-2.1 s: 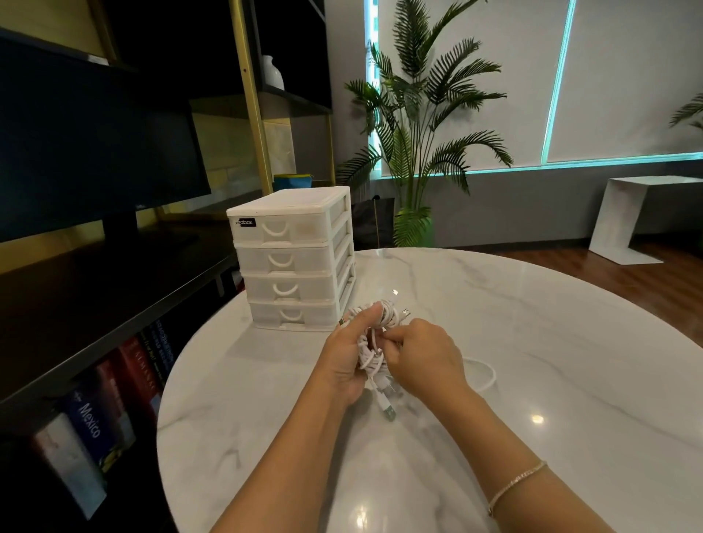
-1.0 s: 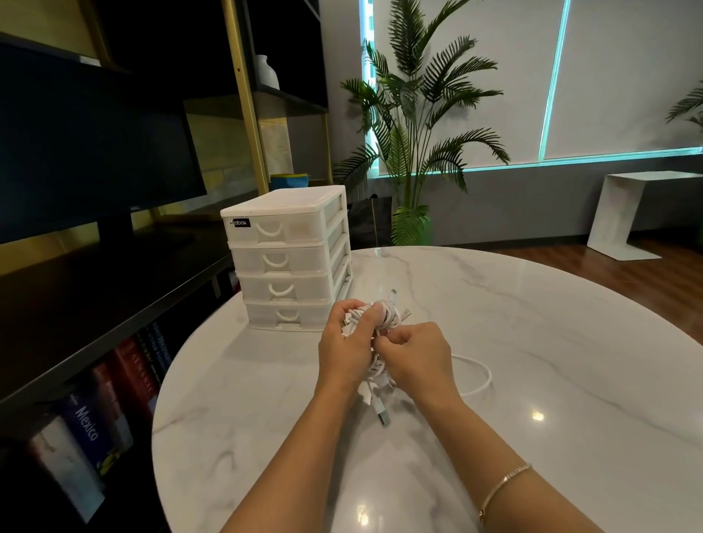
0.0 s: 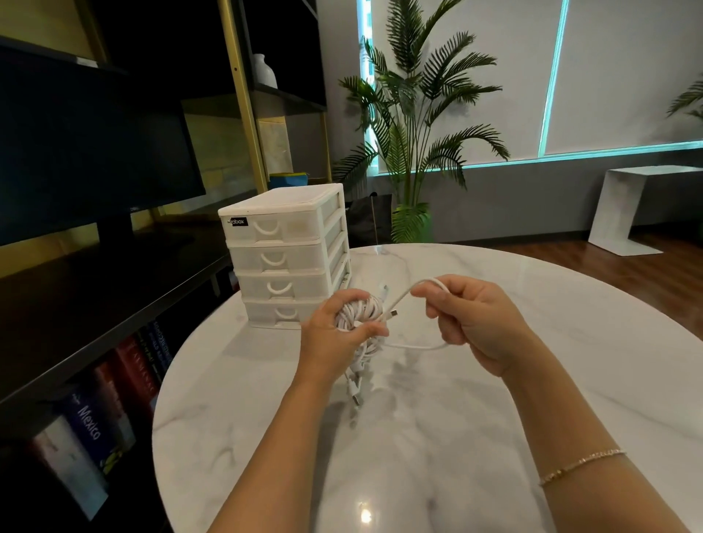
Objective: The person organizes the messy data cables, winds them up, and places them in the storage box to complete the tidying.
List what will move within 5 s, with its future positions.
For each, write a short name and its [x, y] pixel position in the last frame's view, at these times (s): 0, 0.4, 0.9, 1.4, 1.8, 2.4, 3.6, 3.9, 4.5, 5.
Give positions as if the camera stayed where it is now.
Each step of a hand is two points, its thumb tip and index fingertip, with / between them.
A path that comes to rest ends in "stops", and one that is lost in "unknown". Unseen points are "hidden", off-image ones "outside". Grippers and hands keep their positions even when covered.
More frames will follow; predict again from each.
bundle of white data cables: [361, 326] [353, 315] [378, 335] [394, 353] [380, 329] [374, 343] [375, 349] [367, 344] [394, 346] [367, 331]
left hand: [386, 324]/[370, 298] [367, 313]/[358, 292] [357, 340]/[383, 314] [404, 357]/[405, 326] [382, 326]/[369, 303] [383, 316]/[389, 322] [385, 349]/[378, 310] [365, 341]/[374, 317] [399, 345]/[399, 315] [383, 318]/[369, 301]
right hand: [419, 286]/[409, 295] [434, 298]/[402, 307] [444, 261]/[460, 267] [427, 277]/[451, 284] [399, 324]/[397, 318] [383, 331]/[399, 341] [450, 271]/[445, 273] [445, 268]/[457, 272] [437, 348]/[428, 352] [366, 328]/[373, 325]

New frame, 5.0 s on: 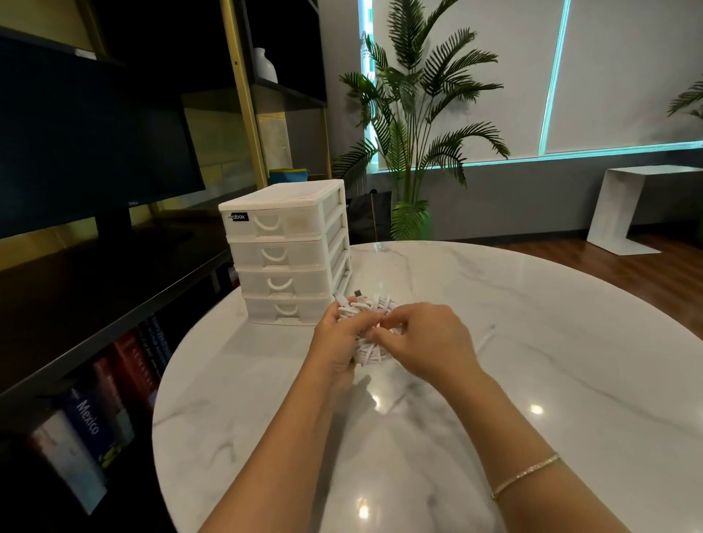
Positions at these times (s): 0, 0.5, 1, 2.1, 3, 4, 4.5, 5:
bundle of white data cables: [368, 327] [380, 320] [371, 326] [402, 347] [382, 324] [368, 337] [400, 340] [379, 323]
left hand: [384, 315]/[370, 298] [392, 317]/[375, 288] [378, 322]/[360, 290] [408, 344]/[406, 307] [393, 308]/[387, 306] [375, 332]/[370, 309] [406, 339]/[417, 316] [378, 313]/[367, 301]
right hand: [367, 325]/[373, 322] [388, 321]/[394, 336] [414, 308]/[415, 321] [440, 361]/[437, 364] [383, 327]/[377, 338] [440, 284]/[438, 301] [422, 357]/[411, 354] [428, 301]/[433, 298]

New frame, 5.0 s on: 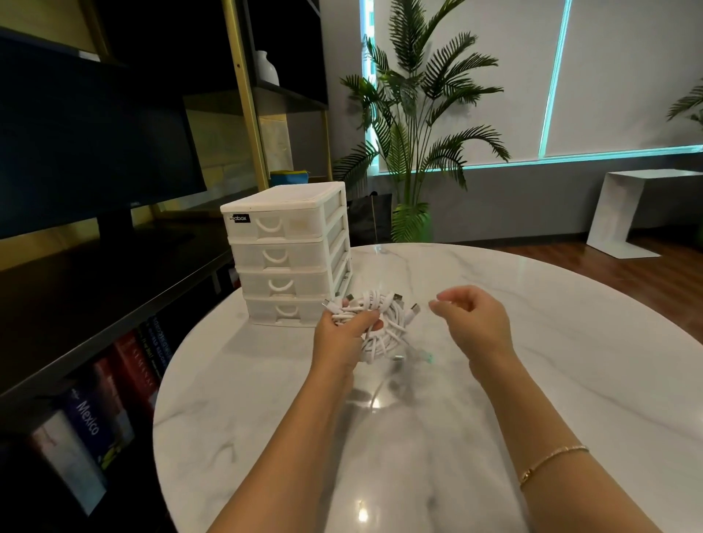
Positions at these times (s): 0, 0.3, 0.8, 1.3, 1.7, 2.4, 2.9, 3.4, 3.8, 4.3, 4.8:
bundle of white data cables: [379, 324] [370, 316] [386, 317] [380, 341] [392, 340] [386, 345] [397, 344] [403, 343] [408, 342] [406, 350] [391, 356]
left hand: [377, 314]/[367, 302] [386, 312]/[387, 310] [394, 311]/[386, 303] [391, 327]/[382, 315] [404, 339]/[395, 317] [402, 330]/[390, 319] [409, 326]/[395, 323] [405, 336]/[408, 335] [403, 346]/[407, 338] [404, 312]/[402, 330] [389, 321]/[373, 334]
right hand: [427, 302]/[433, 299] [372, 315]/[383, 314] [401, 316]/[404, 328] [432, 303]/[427, 303] [424, 295]/[415, 289] [397, 314]/[393, 340] [402, 345]/[401, 342] [402, 333]/[415, 298] [407, 333]/[423, 294] [399, 349]/[415, 319] [381, 354]/[398, 350]

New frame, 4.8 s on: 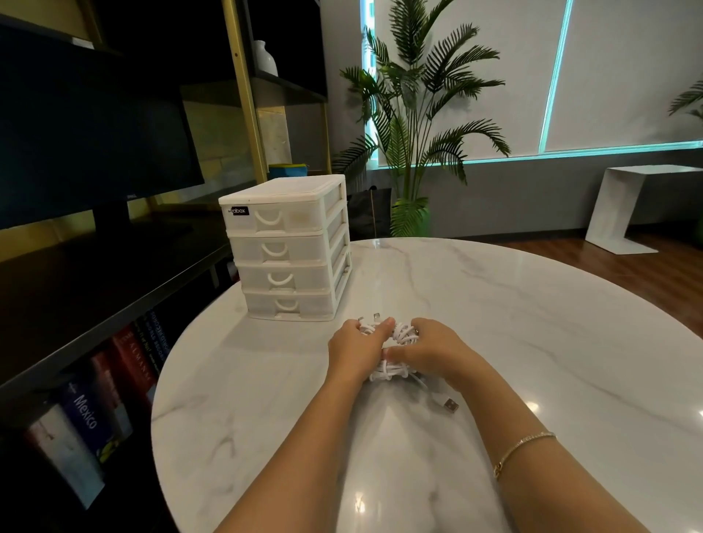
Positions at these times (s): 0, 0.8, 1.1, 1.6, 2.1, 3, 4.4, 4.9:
bundle of white data cables: [392, 351] [393, 354] [391, 357] [396, 352] [391, 352] [400, 350] [387, 350] [295, 282]
translucent white plastic drawer: [288, 304] [288, 304] [288, 304] [288, 304] [288, 304] [289, 305] [271, 340] [272, 344]
left hand: [391, 315]/[375, 328] [368, 310]/[359, 315] [376, 315]/[360, 319] [371, 343]/[360, 328] [320, 321]/[303, 300] [271, 220]/[260, 184] [251, 294]/[224, 269] [253, 329]/[226, 305]
right hand: [383, 349]/[400, 345] [400, 344]/[424, 316] [431, 344]/[449, 321] [429, 366]/[435, 331] [396, 354]/[403, 316] [274, 319]/[275, 299] [368, 379]/[380, 324] [279, 299]/[294, 271]

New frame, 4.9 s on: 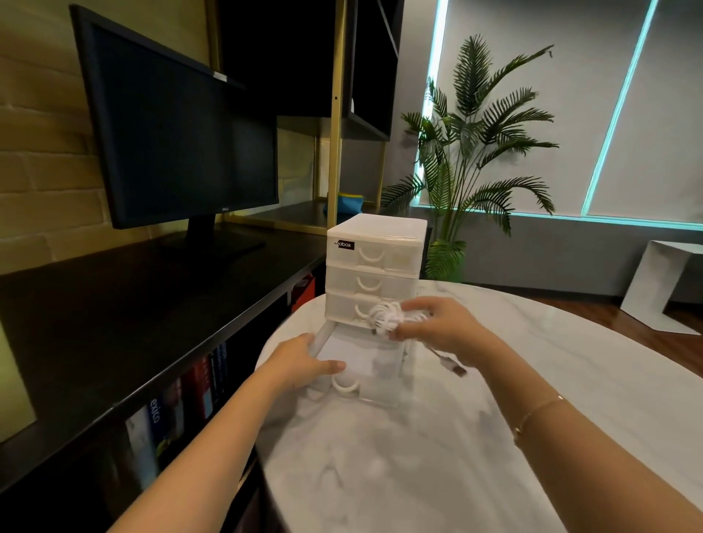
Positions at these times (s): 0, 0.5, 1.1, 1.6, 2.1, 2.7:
bundle of white data cables: [393, 320] [342, 346] [363, 351] [370, 343] [375, 335] hidden
translucent white plastic drawer: [356, 374] [353, 375] [360, 372] [366, 361] [370, 342] [370, 339]
left hand: [346, 358]/[313, 328] [345, 362]/[312, 329] [410, 254]/[398, 213] [409, 246]/[404, 230] [408, 247]/[403, 229] [405, 269]/[395, 225]
right hand: [387, 336]/[395, 310] [330, 351]/[354, 344] [361, 391]/[406, 322] [367, 370]/[425, 324] [378, 344]/[397, 333] [406, 358]/[428, 335]

